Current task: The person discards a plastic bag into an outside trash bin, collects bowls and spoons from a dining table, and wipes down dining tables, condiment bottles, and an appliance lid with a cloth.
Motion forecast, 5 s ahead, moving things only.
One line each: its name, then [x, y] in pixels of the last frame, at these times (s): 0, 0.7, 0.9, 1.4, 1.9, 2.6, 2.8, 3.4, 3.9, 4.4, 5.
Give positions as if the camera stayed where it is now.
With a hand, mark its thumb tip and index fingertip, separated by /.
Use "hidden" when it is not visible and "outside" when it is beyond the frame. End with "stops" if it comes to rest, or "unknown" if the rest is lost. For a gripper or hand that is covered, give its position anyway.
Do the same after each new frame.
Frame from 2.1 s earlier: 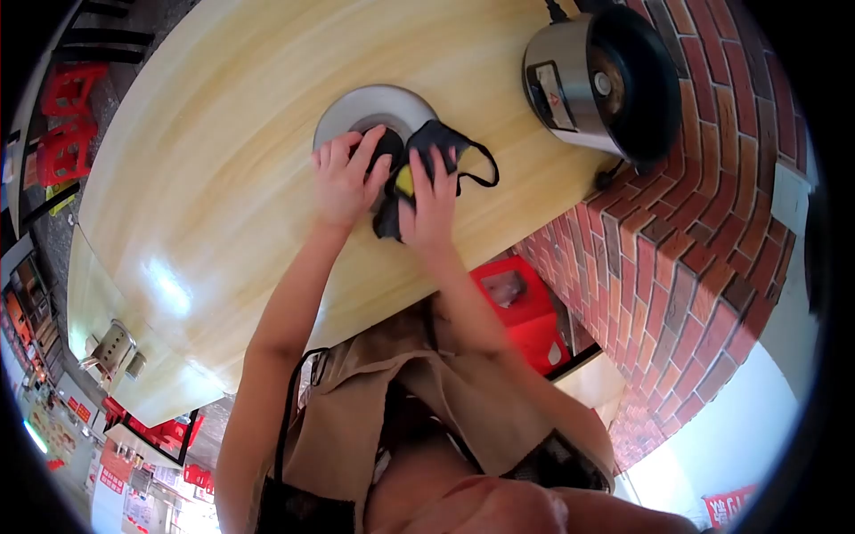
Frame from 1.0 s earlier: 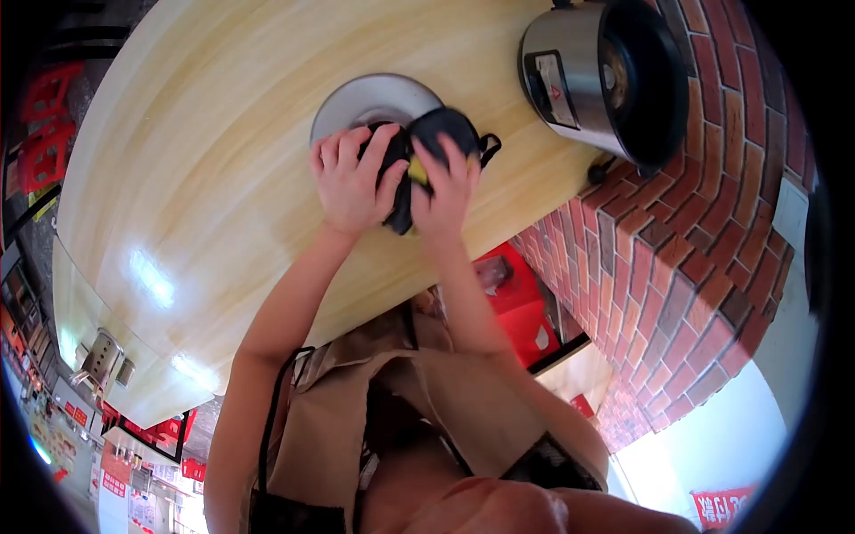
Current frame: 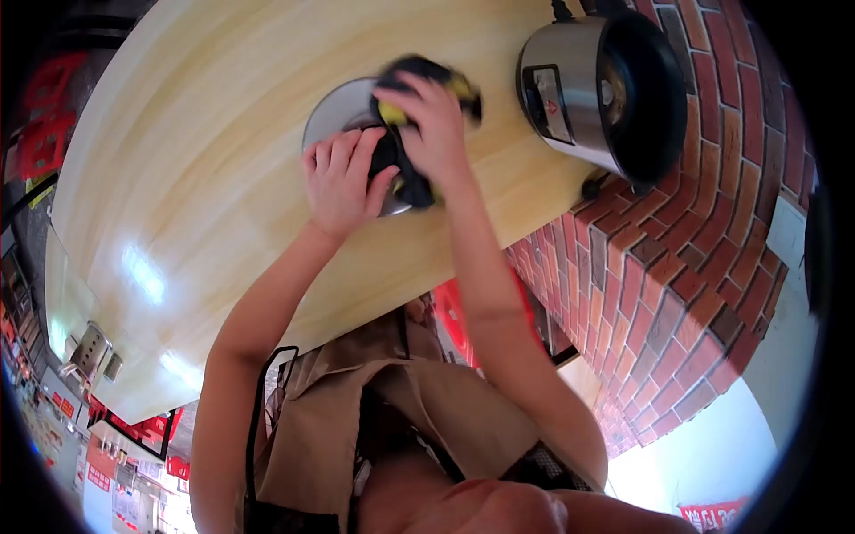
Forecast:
round steel lid with black knob: [369, 144] [344, 131] [345, 133] [338, 128] [351, 136] [360, 146] [360, 148] [360, 163] [361, 163] [382, 171] [654, 92]
dark gray and yellow cloth: [417, 117] [401, 151] [373, 82] [368, 81] [397, 110] [390, 80] [409, 103] [366, 93] [336, 100] [400, 249] [505, 230]
left hand: [393, 165]/[378, 130] [355, 153]/[356, 117] [359, 151]/[357, 113] [353, 142]/[341, 106] [370, 146]/[364, 115] [379, 166]/[379, 136] [369, 171]/[380, 145] [371, 189]/[381, 163] [373, 187]/[380, 159] [397, 206]/[409, 184] [705, 138]/[722, 116]
right hand: [406, 122]/[382, 92] [383, 171]/[381, 130] [354, 75]/[341, 43] [358, 100]/[360, 64] [390, 140]/[403, 115] [362, 71]/[368, 49] [397, 129]/[414, 93] [350, 103]/[331, 78] [333, 113]/[306, 108] [370, 261]/[388, 238] [481, 234]/[509, 219]

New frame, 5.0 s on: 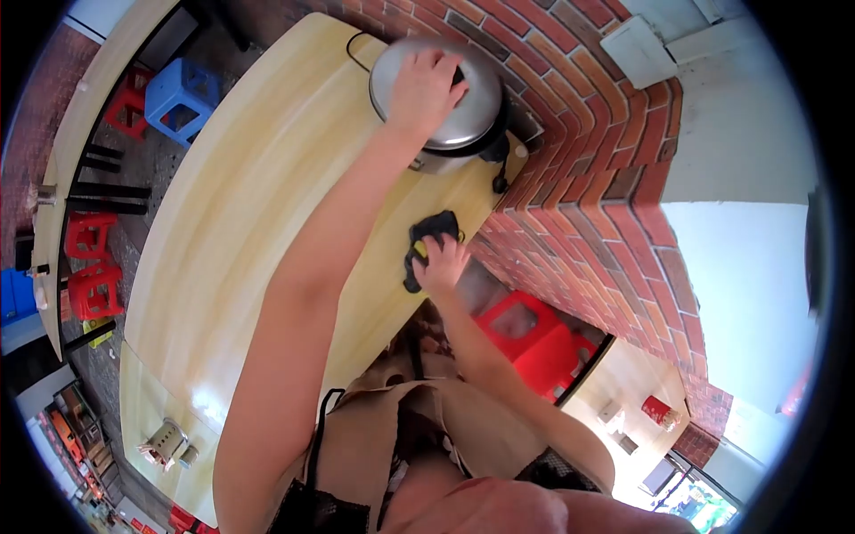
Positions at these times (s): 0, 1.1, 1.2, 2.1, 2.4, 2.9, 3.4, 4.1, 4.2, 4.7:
round steel lid with black knob: [438, 91] [496, 107] stops
dark gray and yellow cloth: [430, 247] [435, 242] [436, 242] [390, 86] [345, 63] [182, 251] [336, 117] [435, 210] [463, 191] [266, 479]
steel rice cooker: [448, 127] [496, 132] [493, 131] [469, 129] stops
left hand: [464, 86]/[459, 61] [453, 83]/[427, 76] [446, 80]/[426, 74] [217, 286]/[200, 286] [218, 285]/[198, 285] [217, 284]/[198, 284] [215, 286]/[196, 286] [258, 452]/[254, 462] [257, 451]/[253, 461] [276, 491]/[272, 491]
right hand: [415, 258]/[426, 237] [415, 256]/[426, 236] [413, 256]/[424, 235] [381, 97]/[398, 73] [333, 70]/[349, 49] [184, 255]/[178, 247] [325, 129]/[326, 124] [438, 232]/[440, 209] [458, 203]/[470, 184] [278, 474]/[270, 479]

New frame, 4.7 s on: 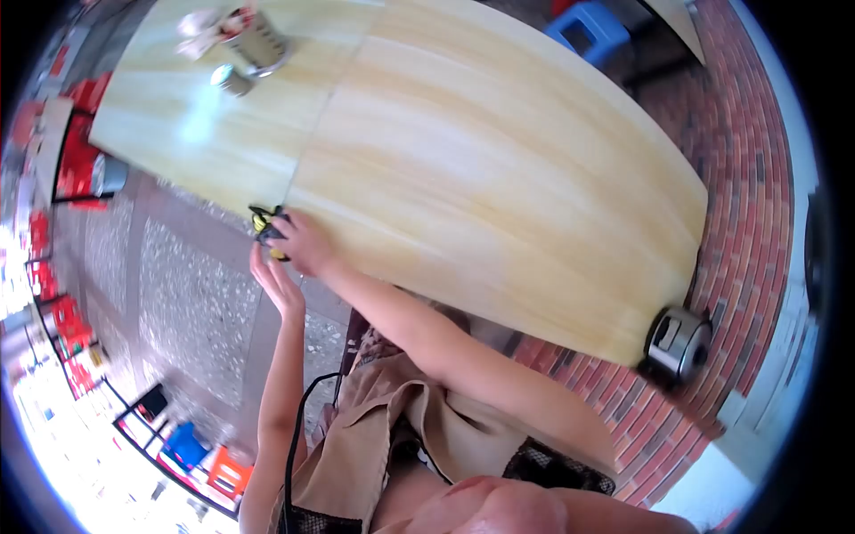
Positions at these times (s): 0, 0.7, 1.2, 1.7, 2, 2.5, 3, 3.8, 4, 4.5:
dark gray and yellow cloth: [271, 231] [609, 364] [296, 287] [206, 166] [136, 138] [172, 141] [195, 133] [195, 133] [186, 134] [115, 180]
crumpled white and peach tissue pack: [196, 45] [196, 45] [196, 45] [196, 45] [196, 45] [196, 45] [188, 60] [176, 70] stops
left hand: [269, 260]/[252, 246] [339, 409]/[325, 397] [251, 422]/[247, 416] [194, 343]/[195, 340] [142, 291]/[145, 288] [157, 80]/[157, 62] [165, 55]/[171, 55] [174, 73]/[168, 63] [194, 64]/[199, 65] [116, 305]/[120, 304]
right hand: [290, 250]/[274, 239] [613, 362]/[621, 354] [302, 255]/[301, 232] [199, 185]/[198, 150] [129, 163]/[128, 135] [169, 165]/[163, 144] [189, 157]/[185, 129] [190, 159]/[184, 129] [179, 156]/[182, 130] [114, 182]/[116, 174]

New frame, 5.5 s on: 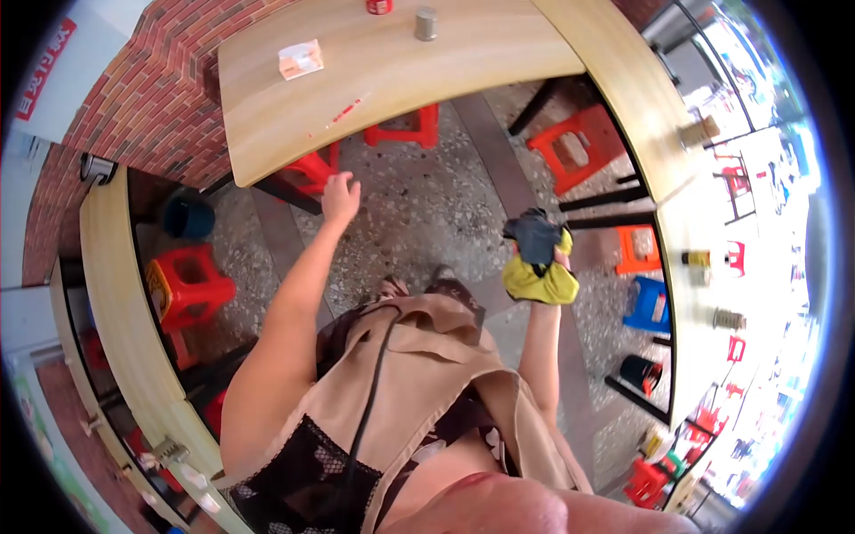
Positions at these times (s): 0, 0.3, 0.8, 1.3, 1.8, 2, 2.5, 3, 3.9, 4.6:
dark gray and yellow cloth: [538, 256] [478, 97] [391, 66] [346, 84] [265, 183] [280, 51] [259, 28] [255, 156] [286, 82] [342, 108]
white and peach tissue pack: [301, 60] [301, 60] [301, 54] [188, 96] [180, 92] [182, 113] [201, 162] [197, 132] [218, 88] [287, 11]
chopsticks in red and clear wrapper: [339, 116] [342, 99] [293, 48] [175, 97] [170, 97] [167, 117] [181, 168] [177, 138] [197, 91] [330, 12]
left hand: [358, 183]/[349, 174] [338, 116]/[328, 108] [295, 64]/[292, 55] [187, 110]/[180, 114] [180, 105]/[172, 110] [181, 127]/[175, 130] [200, 173]/[191, 179] [195, 147]/[189, 150] [211, 107]/[203, 108] [343, 24]/[336, 21]
right hand: [559, 251]/[552, 221] [471, 92]/[477, 78] [373, 70]/[386, 52] [352, 94]/[342, 80] [256, 192]/[253, 191] [291, 52]/[282, 41] [249, 38]/[249, 29] [263, 161]/[250, 164] [301, 80]/[293, 75] [338, 123]/[330, 110]

